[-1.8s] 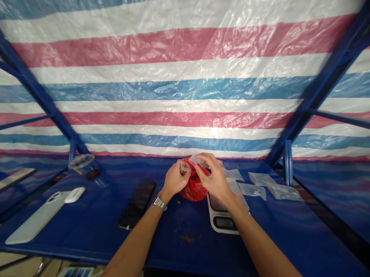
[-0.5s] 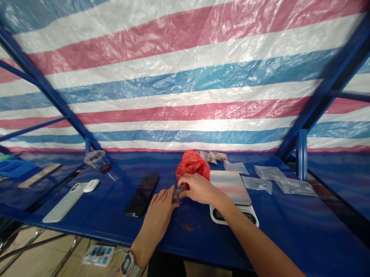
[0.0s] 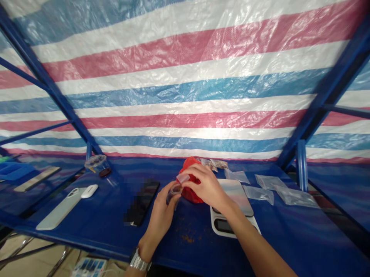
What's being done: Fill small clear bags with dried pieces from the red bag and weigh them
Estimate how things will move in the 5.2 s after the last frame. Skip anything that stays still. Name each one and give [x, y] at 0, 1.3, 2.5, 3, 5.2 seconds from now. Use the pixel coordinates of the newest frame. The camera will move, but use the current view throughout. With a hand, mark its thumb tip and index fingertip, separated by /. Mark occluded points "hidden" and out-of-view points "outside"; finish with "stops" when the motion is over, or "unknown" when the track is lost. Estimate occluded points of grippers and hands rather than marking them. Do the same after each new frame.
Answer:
small clear bag of dried pieces: [186, 178] [233, 186] [219, 172] [234, 187] [186, 172]
small clear scoop cup: [174, 192] [196, 176] hidden hidden hidden
red plastic bag: [193, 182] [195, 180] [197, 174] [198, 176] [176, 181]
left hand: [178, 193]/[176, 183] [191, 170]/[195, 160] [188, 170]/[194, 170] [183, 164]/[188, 168] [173, 182]/[179, 176]
right hand: [184, 180]/[182, 176] [228, 172]/[229, 174] [221, 176]/[211, 172] [230, 181]/[230, 173] [187, 175]/[183, 170]

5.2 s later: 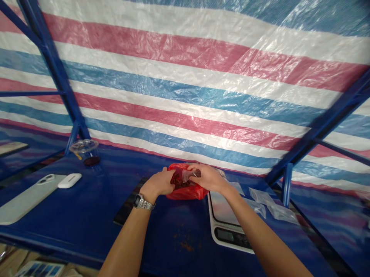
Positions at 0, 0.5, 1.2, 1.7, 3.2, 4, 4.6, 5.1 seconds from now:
small clear bag of dried pieces: [190, 175] [228, 193] hidden hidden [230, 201] stops
left hand: [174, 184]/[181, 178] [195, 194]/[195, 178] [200, 193]/[197, 179] [195, 185]/[193, 172] [197, 169]/[197, 172] [172, 179]/[181, 176] unknown
right hand: [191, 178]/[186, 173] [227, 194]/[224, 186] [209, 204]/[210, 204] [205, 202]/[207, 203] [228, 177]/[221, 182] [188, 179]/[188, 181] [189, 179]/[185, 177] [191, 173]/[189, 166]

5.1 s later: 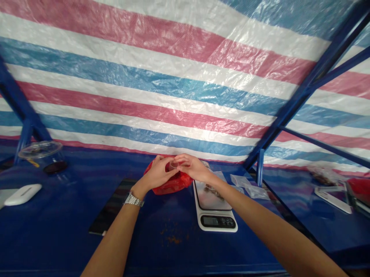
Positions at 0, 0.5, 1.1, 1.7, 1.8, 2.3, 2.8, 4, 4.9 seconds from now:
small clear bag of dried pieces: [213, 192] [213, 192] [213, 192] [219, 188] [219, 188] [220, 181] [217, 188] stops
small clear scoop cup: [172, 165] [196, 170] [208, 177] [213, 179] [214, 179] [214, 173] [174, 165] [169, 171] hidden
red plastic bag: [169, 178] [169, 178] [169, 178] [169, 178] [169, 178] [169, 178] [169, 178] [169, 178] [185, 174]
left hand: [177, 170]/[179, 163] [199, 176]/[201, 167] [211, 183]/[215, 175] [217, 186]/[216, 177] [219, 187]/[217, 177] [219, 179]/[217, 168] [180, 168]/[179, 161] [171, 174]/[172, 166] [182, 178]/[187, 178]
right hand: [175, 168]/[173, 161] [235, 173]/[234, 170] [245, 182]/[240, 180] [223, 194]/[223, 181] [222, 192]/[222, 179] [217, 183]/[218, 169] [223, 170]/[222, 161] [224, 172]/[220, 169] [222, 173]/[219, 170]

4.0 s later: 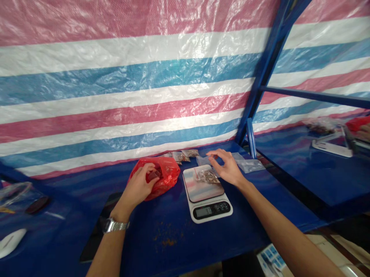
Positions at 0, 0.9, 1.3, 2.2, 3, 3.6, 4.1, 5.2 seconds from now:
small clear scoop cup: [154, 174] hidden hidden [172, 171] [165, 172] [189, 169] [191, 167] [183, 170]
red plastic bag: [158, 176] [165, 174] [167, 176] [152, 180] stops
left hand: [157, 176]/[157, 167] [169, 176]/[175, 175] [174, 180]/[181, 181] [168, 171]/[174, 164] [172, 173]/[172, 166] [194, 170]/[197, 163] [192, 170]/[196, 163] [183, 174]/[183, 162]
right hand: [209, 158]/[206, 156] [208, 159]/[205, 158] [206, 162]/[203, 160] [203, 167]/[199, 161] [200, 177]/[196, 169] [199, 171]/[196, 165] [199, 169]/[197, 163] [199, 169]/[198, 162]

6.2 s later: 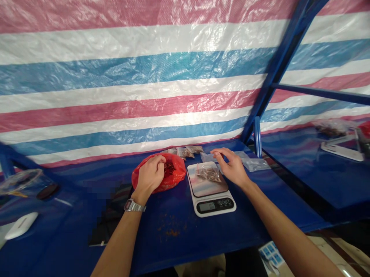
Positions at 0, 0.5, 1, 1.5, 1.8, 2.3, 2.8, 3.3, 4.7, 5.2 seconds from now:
small clear bag of dried pieces: [208, 174] [208, 174] [208, 172] [186, 157] [173, 161] [205, 168] [206, 172] [206, 172] [206, 172] [205, 165]
right hand: [215, 154]/[210, 155] [213, 156]/[209, 157] [203, 177]/[199, 165] [182, 163]/[176, 155] [172, 164]/[162, 160] [198, 174]/[195, 162] [219, 155]/[215, 149] [222, 154]/[217, 151] [202, 175]/[198, 162] [202, 169]/[200, 158]

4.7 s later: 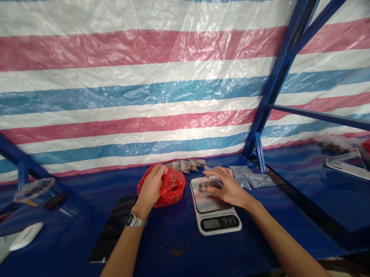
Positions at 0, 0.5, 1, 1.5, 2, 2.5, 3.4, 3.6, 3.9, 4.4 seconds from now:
small clear bag of dried pieces: [210, 185] [209, 178] [197, 186] [198, 187] [199, 188] [202, 191] [203, 193] [212, 173] [207, 159] [203, 158]
left hand: [164, 179]/[168, 178] [166, 181]/[171, 181] [191, 183]/[195, 183] [187, 182]/[192, 183] [194, 184]/[194, 185] [197, 187]/[197, 186] [195, 186]/[199, 188] [181, 182]/[188, 175] [174, 180]/[180, 176] [174, 178]/[180, 176]
right hand: [206, 187]/[202, 174] [206, 182]/[204, 170] [203, 190]/[201, 174] [206, 181]/[206, 177] [205, 180]/[208, 174] [206, 181]/[207, 177] [206, 186]/[208, 178] [217, 164]/[220, 159] [206, 155]/[206, 151] [220, 173]/[204, 172]

